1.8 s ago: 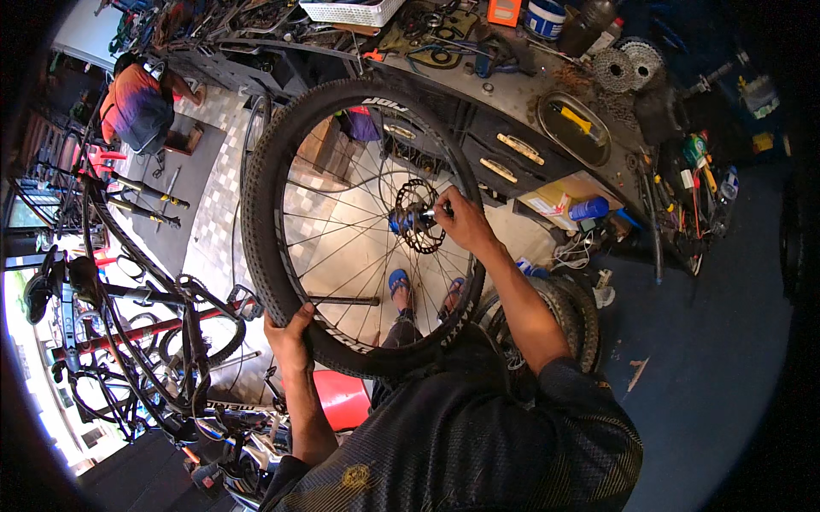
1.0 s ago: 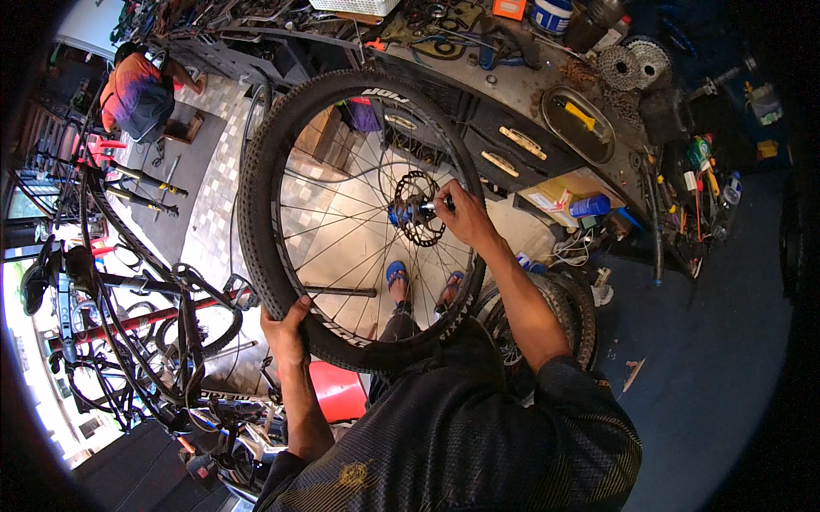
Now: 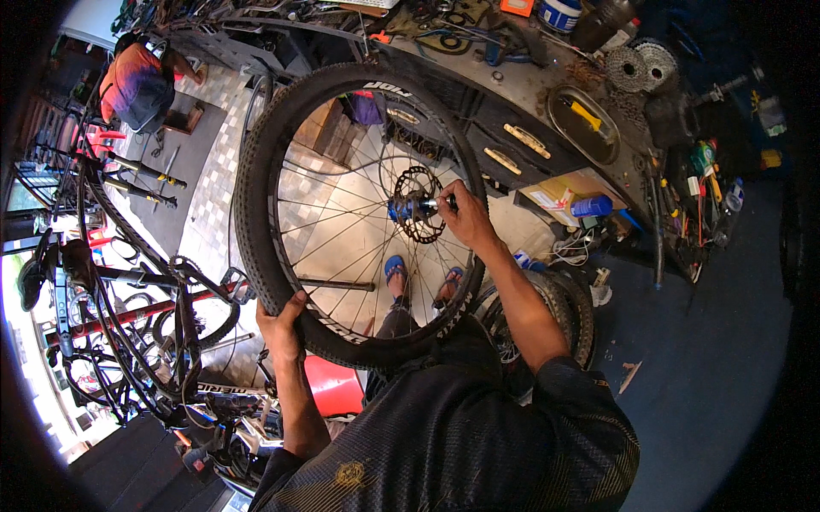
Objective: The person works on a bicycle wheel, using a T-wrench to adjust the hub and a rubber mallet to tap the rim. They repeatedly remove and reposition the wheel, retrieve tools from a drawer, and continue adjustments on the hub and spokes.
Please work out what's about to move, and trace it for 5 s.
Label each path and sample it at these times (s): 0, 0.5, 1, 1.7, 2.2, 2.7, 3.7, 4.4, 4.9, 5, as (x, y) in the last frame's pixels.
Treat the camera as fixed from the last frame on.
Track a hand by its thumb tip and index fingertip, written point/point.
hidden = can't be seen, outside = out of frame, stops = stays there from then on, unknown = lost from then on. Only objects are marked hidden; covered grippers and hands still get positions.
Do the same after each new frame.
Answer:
black bicycle wheel with blue hub and disc rotor: (370, 214) (370, 213) (371, 213) (371, 214) (373, 215) (374, 216) (371, 214) (373, 215) (391, 224) (392, 225)
right hand: (440, 200)/(447, 195) (439, 199)/(447, 193) (438, 199)/(446, 194) (434, 196)/(441, 191) (429, 199)/(437, 193) (424, 196)/(435, 191) (432, 208)/(433, 197) (431, 209)/(434, 195) (653, 220)/(667, 215) (648, 219)/(662, 213)

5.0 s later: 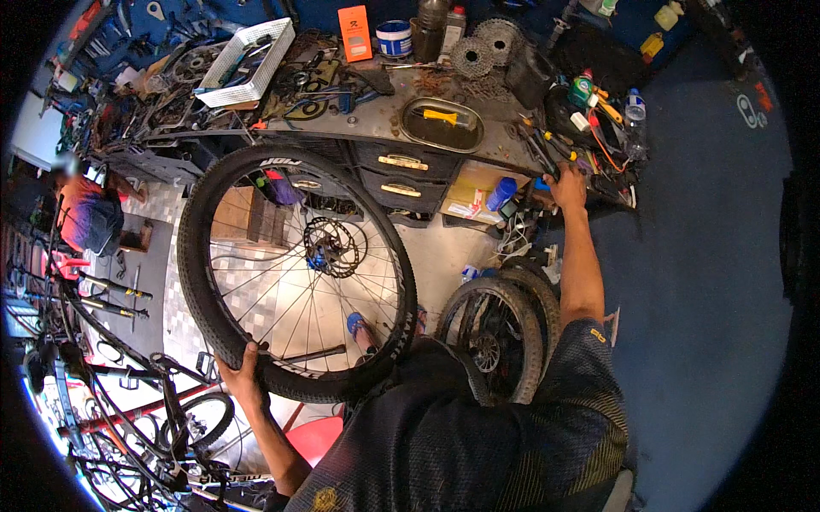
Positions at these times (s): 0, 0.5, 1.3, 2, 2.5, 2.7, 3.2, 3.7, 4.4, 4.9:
black bicycle wheel with blue hub and disc rotor: (302, 270) (306, 285) (246, 321) (175, 283) (168, 267) (169, 263) (156, 257) (156, 284) (197, 289) (196, 280)
left hand: (252, 343)/(230, 337) (283, 358)/(257, 352) (239, 361)/(225, 369) (174, 315)/(168, 324) (170, 306)/(159, 313) (169, 302)/(160, 309) (157, 296)/(149, 305) (163, 303)/(157, 320) (202, 311)/(197, 323) (207, 300)/(198, 311)
right hand: (550, 175)/(562, 162) (544, 171)/(557, 160) (469, 130)/(474, 112) (206, 193)/(200, 177) (224, 190)/(219, 176) (223, 190)/(218, 177) (189, 184)/(184, 170) (196, 165)/(197, 158) (188, 205)/(187, 199) (186, 213)/(188, 206)

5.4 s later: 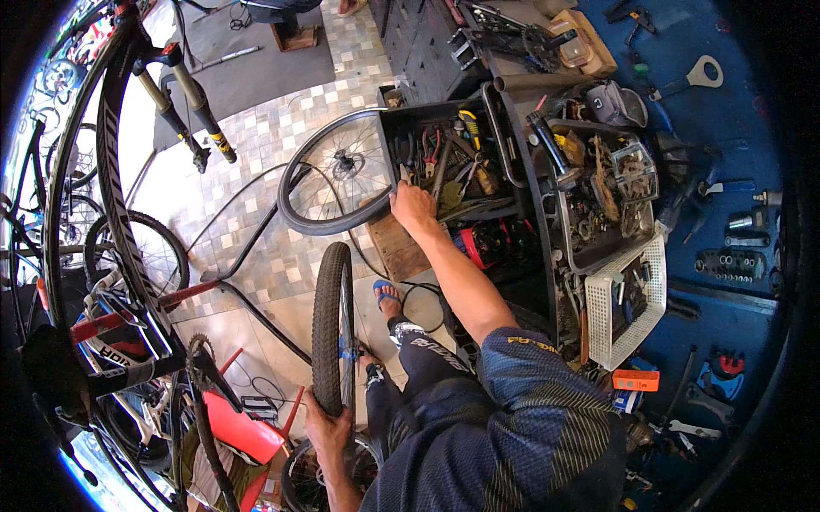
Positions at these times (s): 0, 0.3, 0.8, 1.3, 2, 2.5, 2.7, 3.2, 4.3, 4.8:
black bicycle wheel with blue hub and disc rotor: (337, 348) (341, 348) (345, 334) (336, 331) (319, 325) (307, 326) (307, 321) (323, 318) (306, 322) (313, 321)
black drawer of pliers and hand tools: (438, 161) (438, 160) (473, 154) (472, 156) (464, 148) (465, 160) (464, 149) (468, 148) (489, 154) (489, 154)
black drawer with flat wrench: hidden hidden hidden hidden hidden hidden hidden (436, 166) (463, 166) (427, 168)
left hand: (345, 410)/(315, 387) (347, 408)/(320, 384) (347, 396)/(322, 374) (334, 386)/(314, 367) (324, 358)/(305, 343) (308, 355)/(288, 341) (304, 349)/(283, 334) (324, 349)/(302, 335) (306, 362)/(286, 348) (309, 357)/(289, 342)
right hand: (394, 194)/(402, 192) (397, 192)/(407, 193) (478, 170)/(486, 165) (444, 225)/(457, 198) (467, 167)/(471, 136) (466, 179)/(478, 165) (458, 171)/(459, 140) (460, 184)/(456, 172) (448, 189)/(454, 192) (373, 178)/(376, 175)

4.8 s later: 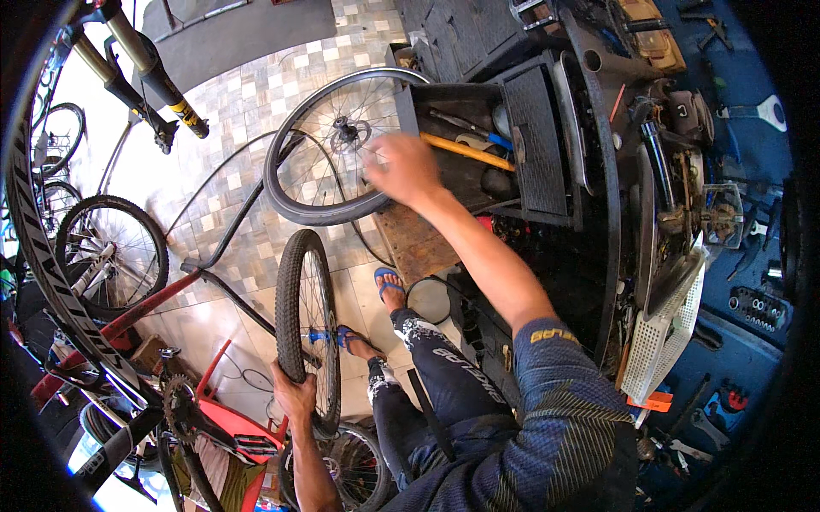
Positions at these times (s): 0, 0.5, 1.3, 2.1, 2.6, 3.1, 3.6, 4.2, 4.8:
black bicycle wheel with blue hub and disc rotor: (310, 334) (308, 337) (314, 335) (330, 371) (357, 397) (357, 397) (347, 392) (338, 397) (346, 392)
rubber mallet with wooden handle: (477, 155) (476, 138) (486, 185) (466, 400) (438, 416) (388, 375) (441, 356) (416, 365) (449, 411)
left hand: (307, 377)/(283, 360) (305, 375)/(282, 358) (312, 369)/(288, 355) (329, 377)/(301, 365) (330, 407)/(310, 402) (332, 412)/(316, 409) (309, 406)/(298, 403) (298, 412)/(287, 409) (328, 380)/(299, 372)
right hand: (388, 158)/(391, 155) (479, 137)/(470, 140) (492, 168)/(480, 171) (453, 410)/(445, 402) (430, 421)/(434, 412) (382, 369)/(385, 369) (428, 357)/(430, 353) (407, 361)/(406, 361) (445, 415)/(449, 411)

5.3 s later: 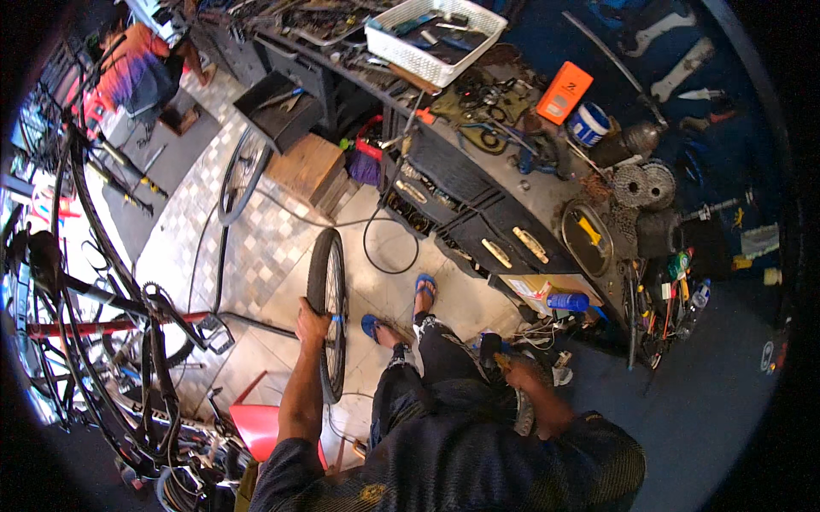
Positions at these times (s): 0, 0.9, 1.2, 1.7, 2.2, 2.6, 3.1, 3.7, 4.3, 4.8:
black bicycle wheel with blue hub and disc rotor: (329, 316) (328, 304) (324, 283) (316, 248) (326, 255) (317, 242) (313, 223) (316, 221) (317, 225) (328, 239)
rubber mallet with wooden handle: (500, 358) (521, 345) (520, 349) (492, 347) (460, 370) (435, 399) (451, 373) (452, 374) (543, 216) (543, 173)
left hand: (327, 313)/(305, 300) (318, 311)/(315, 296) (301, 295)/(300, 277) (291, 259)/(296, 241) (313, 272)/(324, 253) (299, 245)/(307, 227) (290, 212)/(292, 194) (300, 210)/(305, 184) (306, 217)/(310, 190) (305, 243)/(318, 220)
right hand: (500, 370)/(507, 364) (519, 357)/(520, 356) (518, 361)/(520, 360) (490, 356)/(494, 353) (451, 384)/(461, 373) (427, 408)/(429, 414) (443, 385)/(448, 381) (444, 393)/(451, 390) (524, 252)/(545, 242) (525, 183)/(540, 175)

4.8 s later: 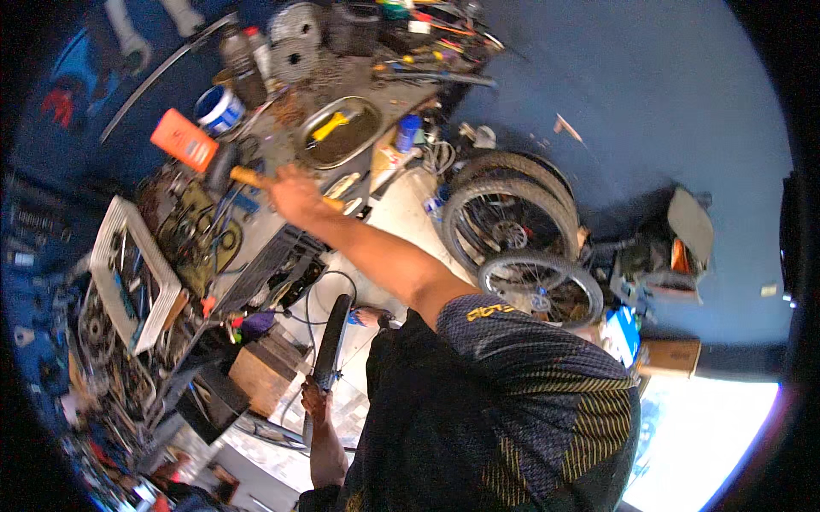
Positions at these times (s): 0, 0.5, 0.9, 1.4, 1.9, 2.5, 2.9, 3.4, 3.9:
black bicycle wheel with blue hub and disc rotor: (325, 365) (335, 351) (383, 311) (454, 262) (481, 249) (493, 232) stops
second black bicycle wheel with blue hub: (539, 291) (539, 291) (544, 289) (531, 323) (496, 325) (512, 316) (500, 303) (411, 316) (335, 370)
left hand: (329, 390)/(308, 377) (329, 384)/(313, 368) (362, 351)/(352, 322) (434, 274)/(444, 244) (489, 245)/(502, 236) (494, 229)/(503, 225) (410, 303)/(413, 281) (397, 356)/(374, 318) (365, 397)/(334, 383)
right hand: (272, 199)/(265, 180) (508, 253)/(511, 239) (555, 281)/(557, 274) (543, 336)/(541, 326) (523, 353)/(524, 335) (527, 337)/(530, 325) (516, 325)/(517, 304) (452, 333)/(432, 305) (371, 373)/(332, 369)

